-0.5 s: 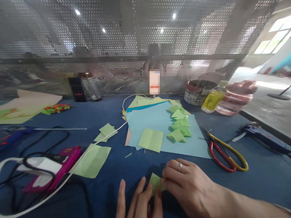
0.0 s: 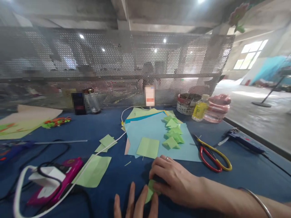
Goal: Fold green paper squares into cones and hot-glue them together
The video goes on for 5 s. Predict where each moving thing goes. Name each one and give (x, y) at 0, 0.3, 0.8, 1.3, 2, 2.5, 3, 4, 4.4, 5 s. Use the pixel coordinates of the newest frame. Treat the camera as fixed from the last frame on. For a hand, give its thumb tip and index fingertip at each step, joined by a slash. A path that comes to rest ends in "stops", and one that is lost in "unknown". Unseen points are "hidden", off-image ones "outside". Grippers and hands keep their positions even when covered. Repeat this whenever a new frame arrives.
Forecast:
folded green paper cone: (151, 190) (156, 195) (171, 141) (174, 144) stops
green paper square: (148, 147) (148, 147) (148, 147) (146, 146) (144, 154) (153, 160) (155, 158) (154, 163) stops
right hand: (154, 183)/(152, 181) (161, 184)/(155, 183) (176, 138)/(171, 135) (150, 155)/(148, 147) (151, 162)/(145, 165) (163, 164)/(160, 169) (159, 160)/(158, 160) (159, 161)/(164, 170) stops

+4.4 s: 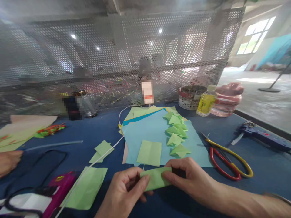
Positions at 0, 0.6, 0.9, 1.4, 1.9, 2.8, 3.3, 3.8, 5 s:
green paper square: (156, 179) (156, 179) (155, 182) (154, 186) (157, 187) (153, 184) (143, 173) (153, 184) (156, 174)
left hand: (153, 175)/(151, 186) (153, 174)/(151, 186) (157, 187)/(154, 191) (158, 192)/(152, 203) (158, 193)/(151, 210) (154, 192)/(146, 205) (145, 178)/(141, 189) (153, 192)/(147, 206) (149, 183)/(142, 194)
right hand: (164, 174)/(170, 185) (164, 172)/(169, 184) (165, 176)/(166, 187) (165, 181)/(166, 193) (162, 201)/(168, 198) (168, 191)/(172, 197) (170, 177)/(171, 179) unknown

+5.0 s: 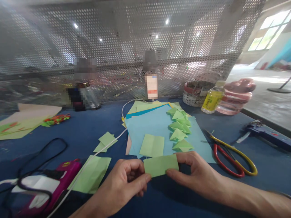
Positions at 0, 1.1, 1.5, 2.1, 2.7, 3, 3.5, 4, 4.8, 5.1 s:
green paper square: (161, 165) (160, 182) (157, 181) (157, 171) (158, 175) (156, 174) (155, 171) stops
left hand: (153, 174)/(145, 184) (156, 174)/(154, 175) (155, 181)/(158, 170) (147, 176)/(150, 153) (143, 184)/(154, 189) (145, 188)/(159, 192) (146, 191)/(159, 196) (146, 191)/(159, 197) (148, 190)/(162, 192) (149, 190)/(162, 192)
right hand: (168, 169)/(168, 176) (170, 171)/(162, 164) (168, 177)/(155, 172) (170, 169)/(167, 177) (174, 181)/(160, 186) (166, 187)/(166, 190) (161, 177)/(168, 179) (162, 176)/(168, 178) (162, 176)/(167, 178) (165, 177)/(163, 170)

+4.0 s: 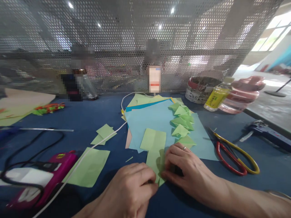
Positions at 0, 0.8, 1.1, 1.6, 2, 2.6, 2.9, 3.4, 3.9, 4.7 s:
green paper square: (157, 167) (157, 165) (158, 165) (159, 166) (160, 167) (160, 169) (160, 172) (160, 170) stops
left hand: (149, 188)/(162, 193) (151, 187)/(166, 189) (153, 186)/(166, 188) (155, 187)/(161, 195) (155, 188)/(161, 198) (143, 171)/(156, 181) (154, 178)/(154, 192) (153, 173)/(153, 183) (153, 174)/(151, 183) (148, 172)/(152, 176)
right hand: (164, 172)/(171, 174) (164, 172)/(170, 174) (167, 173)/(166, 167) (171, 169)/(167, 167) (178, 167)/(168, 166) (175, 183)/(164, 187) (176, 192)/(165, 195) (175, 197)/(163, 197) (178, 199)/(164, 199) (174, 203)/(157, 195)

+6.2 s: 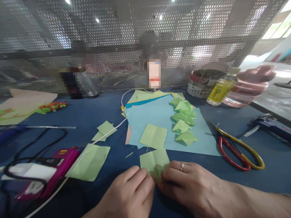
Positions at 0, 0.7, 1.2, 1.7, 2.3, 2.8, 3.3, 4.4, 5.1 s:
left hand: (147, 186)/(158, 183) (152, 189)/(160, 185) (154, 191)/(161, 187) (152, 192)/(161, 188) (159, 191)/(165, 183) (165, 196)/(165, 185) (157, 192)/(162, 191) (157, 191)/(165, 191) (155, 190)/(166, 190)
right hand: (172, 193)/(159, 190) (173, 174)/(159, 178) (162, 168)/(165, 172) (161, 165)/(165, 171) (163, 166)/(164, 172) (164, 168)/(163, 164) (169, 157)/(161, 159) (162, 157)/(156, 147) (169, 153)/(157, 156)

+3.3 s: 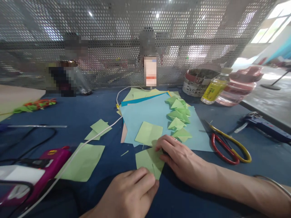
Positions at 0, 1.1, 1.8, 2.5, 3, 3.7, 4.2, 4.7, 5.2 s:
green paper square: (150, 162) (150, 162) (150, 161) (156, 167) (157, 168) (154, 166) (154, 165) (156, 165) (156, 165)
left hand: (153, 188)/(158, 187) (153, 187)/(161, 186) (151, 186)/(162, 186) (145, 174)/(154, 174) (148, 184)/(160, 184) (147, 187)/(154, 192) (153, 181)/(157, 188) (155, 187)/(159, 187) (150, 188)/(154, 191)
right hand: (165, 154)/(158, 156) (158, 154)/(152, 144) (165, 150)/(153, 153) (168, 172)/(166, 179) (166, 180)/(168, 182) (160, 172)/(168, 172) (162, 171)/(168, 169) (164, 170)/(165, 160) (163, 175)/(163, 160)

